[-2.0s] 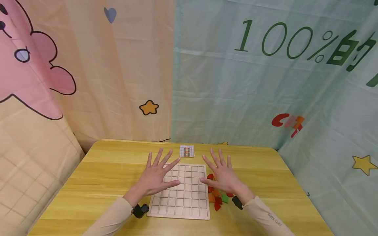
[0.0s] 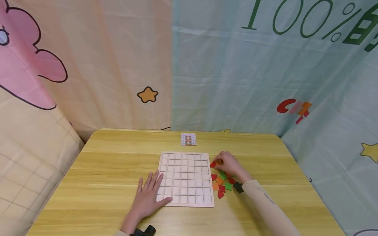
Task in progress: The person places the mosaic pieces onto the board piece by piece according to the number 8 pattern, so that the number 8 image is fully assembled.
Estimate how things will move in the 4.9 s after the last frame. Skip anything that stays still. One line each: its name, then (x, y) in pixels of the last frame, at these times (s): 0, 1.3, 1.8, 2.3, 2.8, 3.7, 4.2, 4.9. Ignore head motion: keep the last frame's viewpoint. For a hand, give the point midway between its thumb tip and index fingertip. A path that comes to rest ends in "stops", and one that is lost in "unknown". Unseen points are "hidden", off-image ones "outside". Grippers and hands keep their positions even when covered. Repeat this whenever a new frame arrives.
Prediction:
red quarter-circle mosaic piece: (213, 165) (184, 163) (180, 165) stops
right hand: (213, 167) (183, 162) (180, 163) (179, 164) (180, 164) (193, 163) (216, 163) (217, 165)

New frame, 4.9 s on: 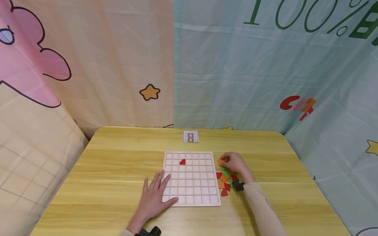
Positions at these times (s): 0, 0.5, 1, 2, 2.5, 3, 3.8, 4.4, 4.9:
orange square mosaic piece: (221, 162) (221, 161) (208, 160) (189, 161) stops
right hand: (219, 163) (220, 162) (209, 161) (188, 162) (188, 161) (188, 161) (198, 161) (222, 157) (225, 159)

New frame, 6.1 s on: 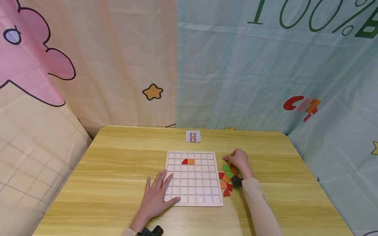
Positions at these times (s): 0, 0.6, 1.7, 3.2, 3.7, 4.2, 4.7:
red quarter-circle mosaic piece: (229, 156) (226, 157) (210, 154) (197, 161) stops
right hand: (227, 159) (225, 158) (207, 157) (196, 163) (196, 163) (210, 162) (224, 167)

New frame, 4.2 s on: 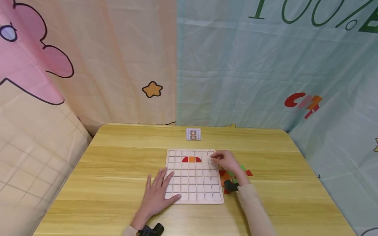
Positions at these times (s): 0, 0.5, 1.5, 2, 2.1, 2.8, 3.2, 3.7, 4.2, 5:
green square mosaic piece: (227, 165) (227, 165) (226, 164) (225, 164) (224, 163) (205, 165) (195, 168) (186, 165) stops
right hand: (210, 160) (224, 165) (224, 166) (223, 164) (223, 164) (205, 165) (195, 168) (186, 165) stops

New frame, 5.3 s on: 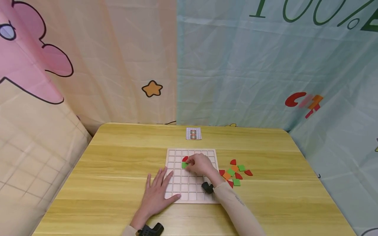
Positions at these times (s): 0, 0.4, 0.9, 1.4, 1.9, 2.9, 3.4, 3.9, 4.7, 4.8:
green square mosaic piece: (241, 168) (241, 168) (241, 168) (242, 168) (242, 168) (241, 167) (238, 162) (215, 162) (199, 165) (199, 165)
right hand: (184, 168) (191, 165) (215, 162) (232, 165) (239, 170) (240, 168) (238, 163) (215, 162) (198, 164) (198, 164)

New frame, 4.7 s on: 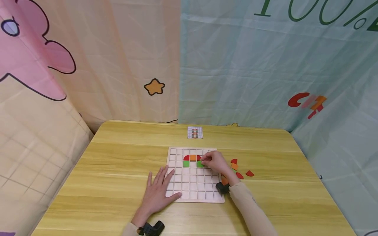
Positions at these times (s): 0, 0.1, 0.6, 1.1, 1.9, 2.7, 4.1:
red quarter-circle mosaic piece: (250, 174) (250, 174) (250, 174) (250, 174) hidden (250, 174) (241, 170)
right hand: (200, 163) (199, 163) (199, 164) (200, 165) (227, 170) (247, 176) (238, 173)

